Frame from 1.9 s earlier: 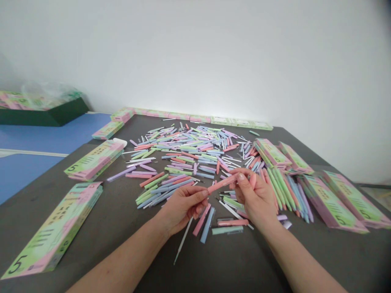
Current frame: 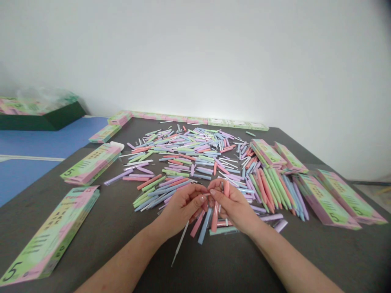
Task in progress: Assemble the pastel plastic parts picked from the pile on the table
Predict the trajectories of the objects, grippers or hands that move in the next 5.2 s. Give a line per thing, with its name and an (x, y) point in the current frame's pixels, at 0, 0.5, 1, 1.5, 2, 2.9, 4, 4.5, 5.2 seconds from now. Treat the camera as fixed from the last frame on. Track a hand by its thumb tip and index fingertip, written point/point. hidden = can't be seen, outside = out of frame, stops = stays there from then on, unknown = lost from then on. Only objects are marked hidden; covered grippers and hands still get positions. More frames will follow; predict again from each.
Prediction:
pink pen barrel: (215, 215) (215, 215) (213, 214) (222, 182) (219, 184) (211, 187) (209, 191) (209, 188) (202, 190)
pink pen end piece: (227, 189) (227, 188) (227, 188) (243, 176) (241, 177) (233, 180) (231, 182) (231, 183) (241, 176)
white pen refill: hidden hidden (225, 221) (231, 200) (228, 203) (230, 213) (229, 214) (228, 214) (232, 186)
left hand: (209, 195)/(210, 196) (207, 196)/(211, 194) (206, 195)/(208, 193) (201, 192)/(204, 188) (201, 193)/(204, 189) (201, 192)/(200, 191) (203, 196)/(198, 195) (205, 201)/(204, 188) (200, 189)/(202, 184)
right hand: (211, 191)/(210, 193) (212, 190)/(209, 190) (213, 188)/(209, 189) (230, 173)/(228, 177) (227, 173)/(226, 179) (221, 178)/(218, 184) (219, 179)/(216, 186) (219, 179)/(216, 185) (226, 174)/(221, 178)

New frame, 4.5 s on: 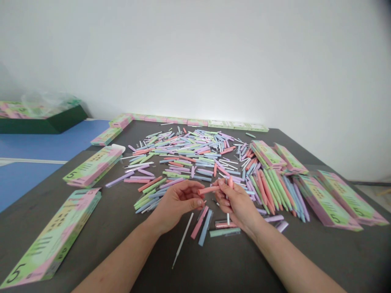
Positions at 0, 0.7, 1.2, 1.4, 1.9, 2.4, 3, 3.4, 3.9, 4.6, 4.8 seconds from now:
pink pen barrel: (210, 190) (202, 192) (199, 203) (202, 204) (202, 205) (200, 206) (197, 206) (198, 207) hidden hidden hidden
pink pen end piece: (231, 184) (241, 178) (250, 179) (255, 178) (257, 178) (231, 189) (238, 184) (244, 181) (238, 178) stops
white pen refill: (228, 216) (232, 187) (223, 188) (223, 183) (224, 183) (213, 193) (212, 189) (213, 189) stops
left hand: (206, 203)/(205, 189) (201, 190)/(202, 186) (204, 191)/(206, 195) (206, 195)/(208, 199) (210, 198)/(211, 204) stops
right hand: (219, 180)/(217, 187) (226, 176)/(221, 180) (237, 171)/(229, 177) (240, 171)/(234, 177) (242, 171)/(238, 181) (217, 186)/(208, 190) (223, 181)/(215, 180) (247, 167)/(244, 182) (242, 171)/(235, 178) (241, 172)/(235, 177) (239, 173)/(236, 178)

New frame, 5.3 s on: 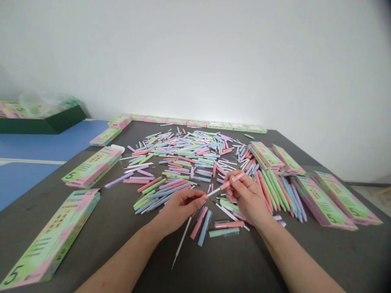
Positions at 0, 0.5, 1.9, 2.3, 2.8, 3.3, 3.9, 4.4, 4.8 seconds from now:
pink pen end piece: (232, 181) (220, 190) (216, 193) stops
left hand: (208, 199)/(209, 205) (207, 200)/(209, 201) (202, 200)/(206, 198) (202, 201)/(205, 199) (201, 199)/(205, 198) (201, 200)/(204, 198) (200, 200)/(204, 198) (200, 199)/(203, 196) (198, 199)/(203, 195)
right hand: (230, 178)/(228, 182) (216, 193)/(216, 190) (218, 197)/(216, 186) (216, 192)/(222, 205) (219, 195)/(217, 192) (217, 190)/(219, 201) (216, 193)/(220, 203) (215, 197)/(211, 192) (212, 196)/(211, 197)

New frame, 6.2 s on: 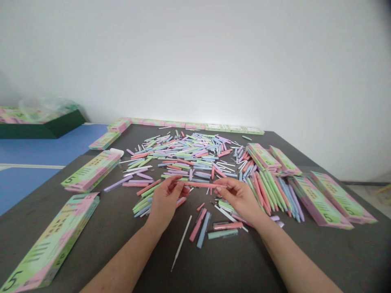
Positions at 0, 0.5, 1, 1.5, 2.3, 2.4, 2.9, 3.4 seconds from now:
pink pen barrel: (194, 185) (192, 187) (191, 186) (191, 186) (243, 168) (249, 172) hidden hidden
pink pen end piece: (216, 186) (210, 195) (208, 194) (208, 193) hidden hidden hidden hidden
white pen refill: hidden (186, 194) (186, 193) (186, 193) (188, 187) stops
left hand: (185, 182)/(183, 178) (182, 180)/(181, 176) (181, 178)/(180, 177) (183, 180)/(181, 179) (191, 190)/(189, 182) (191, 191)/(191, 185) (191, 191)/(192, 189) (190, 192)/(192, 190)
right hand: (216, 189)/(213, 186) (211, 199)/(207, 195) (212, 199)/(208, 197) (212, 197)/(212, 200) (246, 177)/(248, 183) (251, 180)/(254, 185) (258, 184)/(261, 182) (269, 188)/(270, 183)

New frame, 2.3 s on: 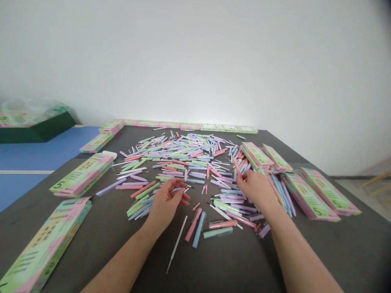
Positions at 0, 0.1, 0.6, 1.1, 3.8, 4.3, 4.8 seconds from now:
left hand: (186, 190)/(184, 183) (186, 191)/(186, 186) (186, 192)/(187, 189) (185, 193)/(187, 191) (185, 194)/(187, 195) stops
right hand: (240, 176)/(242, 182) (245, 178)/(248, 183) (252, 182)/(255, 180) (263, 186)/(264, 180) (228, 157)/(230, 152) (220, 158)/(221, 154) (211, 160)/(210, 154)

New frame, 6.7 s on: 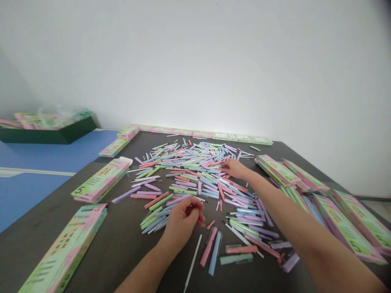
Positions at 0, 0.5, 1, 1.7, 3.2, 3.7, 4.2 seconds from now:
white pen refill: (199, 199) (198, 200) (198, 202) hidden (204, 207) hidden hidden
pink pen tube with clear clip: (217, 166) (220, 168) (227, 164) (209, 207) (221, 193) (229, 181) (226, 181)
left hand: (200, 211)/(203, 209) (201, 210)/(204, 210) (200, 206)/(201, 199) (201, 203)/(202, 201) (209, 211)/(213, 207) unknown
right hand: (224, 170)/(223, 171) (223, 173)/(224, 172) (224, 165)/(222, 169) (217, 207)/(215, 207) (226, 201)/(221, 200) (231, 184)/(229, 184) (229, 186)/(227, 188)

